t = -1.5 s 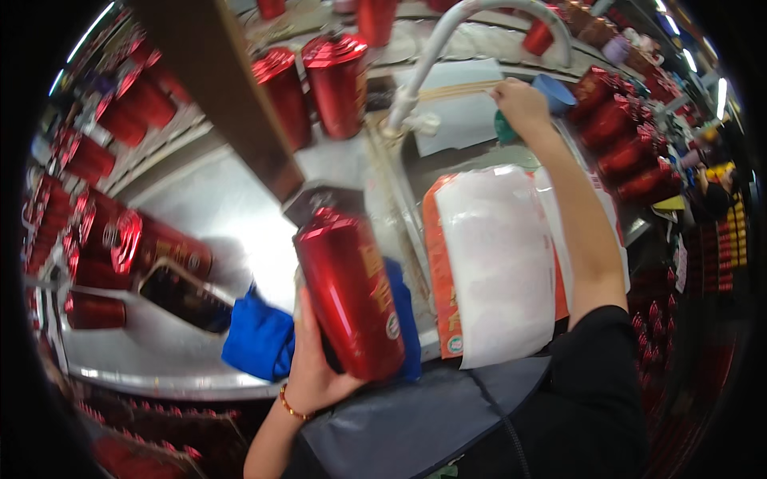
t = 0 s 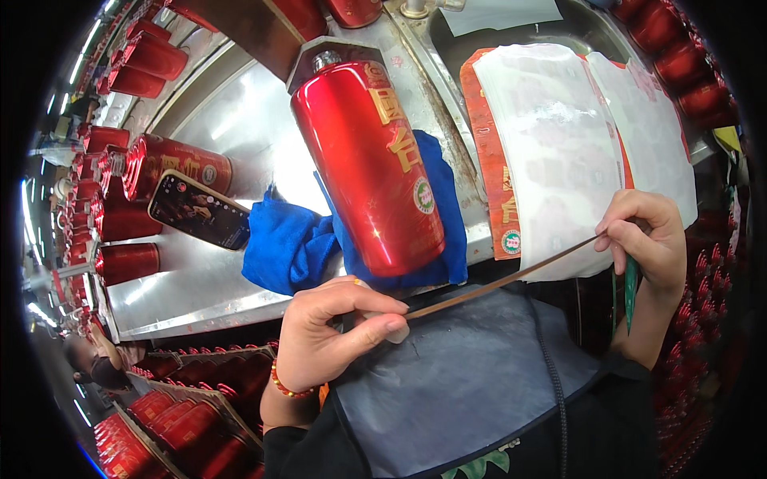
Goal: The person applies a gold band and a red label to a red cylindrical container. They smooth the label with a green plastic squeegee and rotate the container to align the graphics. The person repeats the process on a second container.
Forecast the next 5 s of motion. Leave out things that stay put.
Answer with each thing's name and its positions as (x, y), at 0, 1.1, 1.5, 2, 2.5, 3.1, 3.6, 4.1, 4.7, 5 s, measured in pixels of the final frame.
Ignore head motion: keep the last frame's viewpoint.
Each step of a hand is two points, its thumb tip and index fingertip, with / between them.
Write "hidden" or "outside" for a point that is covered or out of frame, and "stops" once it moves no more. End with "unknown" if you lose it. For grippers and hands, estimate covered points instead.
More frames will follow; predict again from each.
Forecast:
thin gold band strip: (503, 280) (417, 273) (407, 269) (426, 263) (424, 261) (434, 255) (435, 252) (436, 253) (435, 255) (425, 259)
green plastic squeegee: (630, 287) (492, 311) (498, 303) (510, 305) (515, 298) (511, 289) (512, 278) (510, 280) (536, 281) (527, 278)
left hand: (401, 325)/(397, 313) (404, 283)/(393, 266) (369, 265)/(353, 253) (401, 266)/(339, 195) (390, 259)/(349, 195) (412, 264)/(349, 196) (404, 278)/(359, 225) (394, 292)/(404, 275) (411, 242)/(358, 186) (405, 246)/(337, 189)
right hand: (611, 224)/(603, 232) (437, 269)/(442, 262) (448, 261)/(458, 259) (462, 261)/(471, 262) (464, 252)/(474, 251) (460, 246)/(469, 244) (464, 238)/(474, 238) (464, 241)/(478, 238) (495, 233)/(503, 234) (483, 236)/(490, 233)

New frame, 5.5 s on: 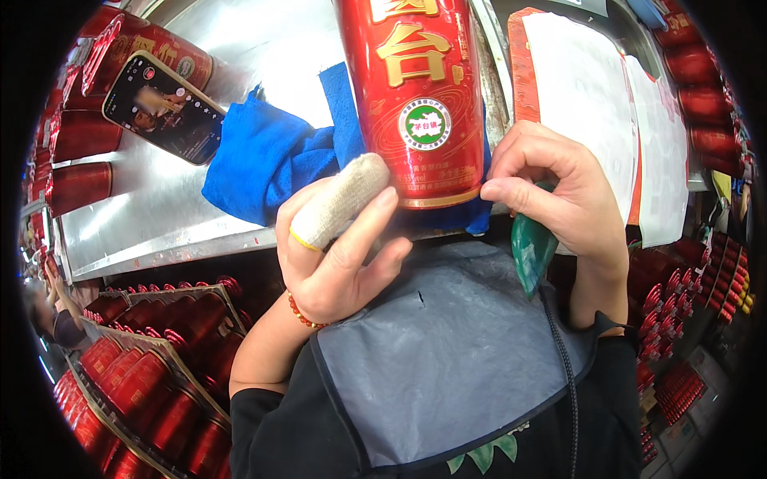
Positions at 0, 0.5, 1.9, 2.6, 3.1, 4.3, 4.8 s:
red bottle with gold lettering: (411, 84) (408, 84) (408, 86) (405, 76) (406, 82) (401, 83) (395, 82)
thin gold band strip: (439, 201) (434, 204) (431, 201) (430, 199) (431, 202) (424, 205) (436, 204)
left hand: (404, 234)/(384, 179) (421, 190)/(369, 98) (412, 183)/(372, 97) (433, 228)/(462, 213) (431, 196)/(362, 90) (428, 201)/(351, 93) (415, 207)/(346, 105)
right hand: (490, 191)/(500, 193) (497, 186)/(509, 188) (503, 187)/(513, 191) (481, 185)/(495, 186) (488, 185)/(505, 187) (481, 186)/(493, 188) (475, 180)/(474, 139)

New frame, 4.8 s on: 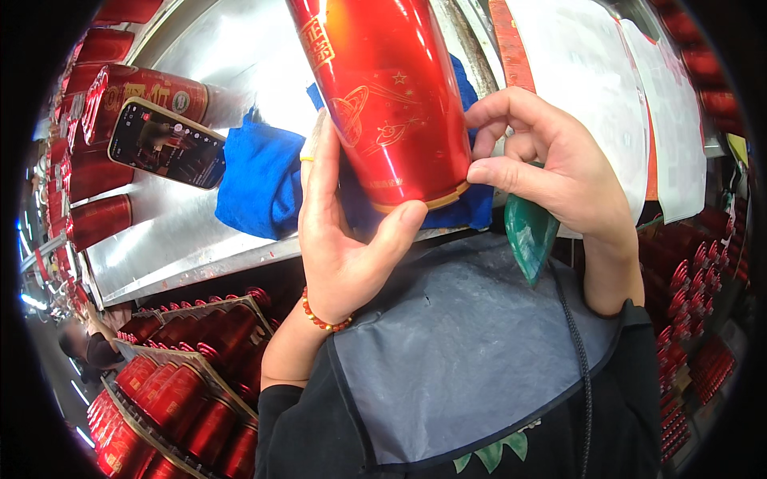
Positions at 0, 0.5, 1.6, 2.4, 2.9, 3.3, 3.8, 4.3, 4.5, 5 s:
red bottle with gold lettering: (381, 84) (373, 86) (364, 85) (383, 80) (375, 75) (377, 76) (381, 83) (378, 77) (397, 77) (399, 91)
thin gold band strip: (436, 202) (443, 193) (429, 197) (415, 204) (445, 187) (432, 192) (449, 188) (428, 196) (426, 202) (434, 220)
green plastic squeegee: (530, 234) (523, 235) (518, 234) (529, 232) (491, 64) (514, 56) (487, 80) (501, 62) (537, 99) (448, 37)
left hand: (416, 208)/(336, 115) (424, 198)/(348, 110) (412, 200)/(340, 114) (418, 230)/(442, 221) (401, 238)/(429, 218) (397, 236)/(413, 213) (409, 231)/(436, 218) (414, 192)/(392, 154) (408, 203)/(357, 155) (415, 208)/(352, 142)
right hand: (473, 173)/(468, 131) (467, 175)/(460, 129) (462, 176)/(460, 131) (474, 173)/(467, 131) (392, 33)/(378, 33) (422, 13)/(394, 10) (315, 43)/(350, 6) (406, 13)/(391, 32) (449, 8)/(430, 16) (494, 39)/outside

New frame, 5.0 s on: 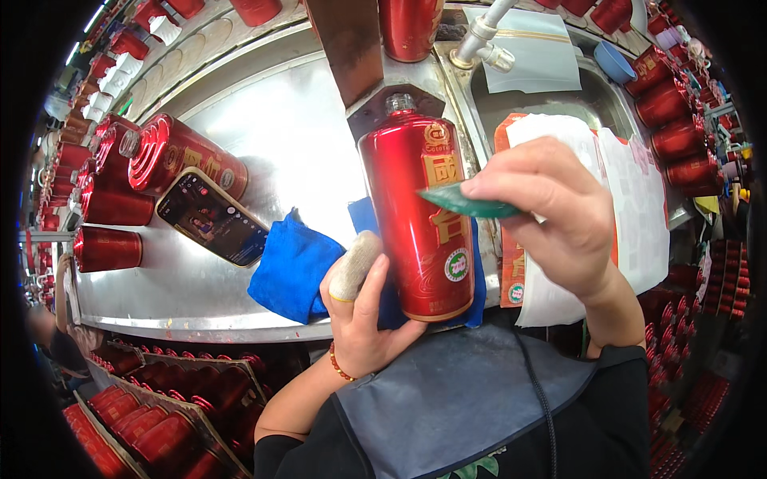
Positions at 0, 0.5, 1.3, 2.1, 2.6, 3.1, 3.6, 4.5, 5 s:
green plastic squeegee: (473, 200) (453, 178) (461, 162) (462, 129) (482, 187) (457, 185) (445, 199) (486, 190) (477, 185)
left hand: (421, 306)/(385, 257) (426, 303)/(386, 246) (426, 304)/(388, 246) (427, 310)/(387, 249) (436, 326)/(376, 237) (456, 327)/(364, 212) (460, 325)/(367, 210) unknown
right hand: (501, 197)/(482, 169) (491, 206)/(460, 176) (496, 146)/(469, 120) (473, 147)/(453, 116) (499, 173)/(485, 141) (493, 202)/(473, 177) (484, 216)/(457, 185) (500, 199)/(473, 179) (503, 197)/(480, 176)

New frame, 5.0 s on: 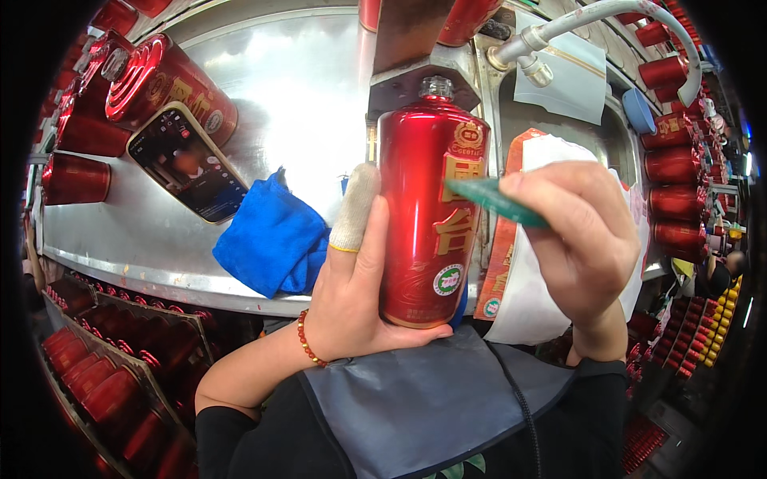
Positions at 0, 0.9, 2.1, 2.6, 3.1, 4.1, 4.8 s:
red bottle with gold lettering: (430, 210) (423, 212) (419, 206) (413, 199) (413, 196) (413, 204) (419, 203)
thin gold band strip: (418, 325) (414, 327) (398, 316) (412, 305) (409, 304) (428, 300) (429, 299)
green plastic squeegee: (497, 200) (496, 196) (452, 333) (514, 239) (527, 206) (499, 194) (509, 184)
left hand: (441, 323)/(381, 191) (432, 334)/(372, 200) (425, 322)/(366, 179) (413, 285)/(365, 181) (386, 306)/(370, 250) (371, 318)/(397, 316) (374, 325)/(398, 320)
right hand: (517, 218)/(507, 194) (517, 215)/(508, 189) (478, 328)/(470, 311) (497, 256)/(503, 235) (531, 167)/(508, 164) (428, 178)/(407, 129) (444, 173)/(416, 136)

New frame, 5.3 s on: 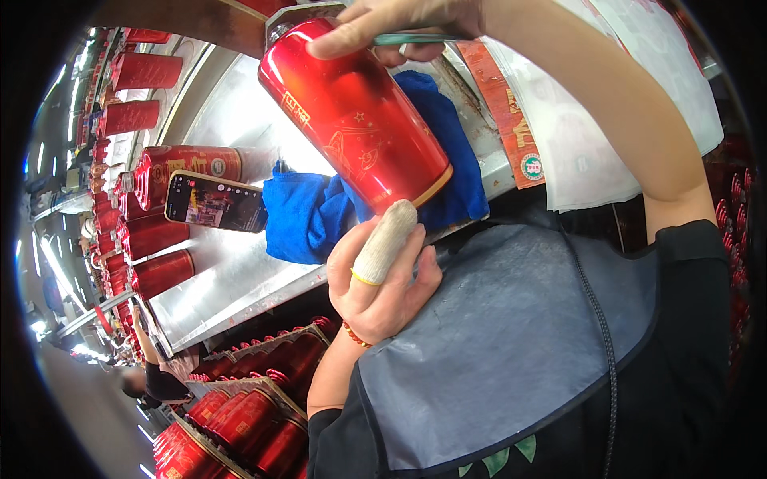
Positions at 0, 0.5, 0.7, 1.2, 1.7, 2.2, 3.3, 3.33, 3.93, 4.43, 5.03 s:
thin gold band strip: (433, 189) (417, 201) (425, 196) (428, 195) (428, 195) (430, 197) (415, 202) (415, 204) (418, 204) (436, 192) (440, 187)
green plastic squeegee: (415, 38) (407, 68) (408, 68) (410, 69) (409, 70) (411, 69) (410, 63) (410, 66) (413, 67) (415, 68) (418, 73)
left hand: (414, 249)/(419, 228) (394, 223)/(338, 176) (408, 201)/(303, 146) (413, 199)/(300, 143) (411, 201)/(301, 143) (415, 240)/(422, 220) (421, 214)/(331, 168) (424, 210)/(325, 161) (404, 225)/(330, 177) (416, 232)/(431, 218) (423, 235)/(436, 220)
right hand: (293, 83)/(319, 73) (313, 97)/(309, 62) (308, 105)/(305, 71) (309, 109)/(320, 77) (307, 112)/(312, 71) (305, 100)/(296, 57) (301, 102)/(290, 58) (304, 99)/(292, 57) (299, 116)/(308, 60) (290, 108)/(304, 64) (299, 84)/(309, 66)

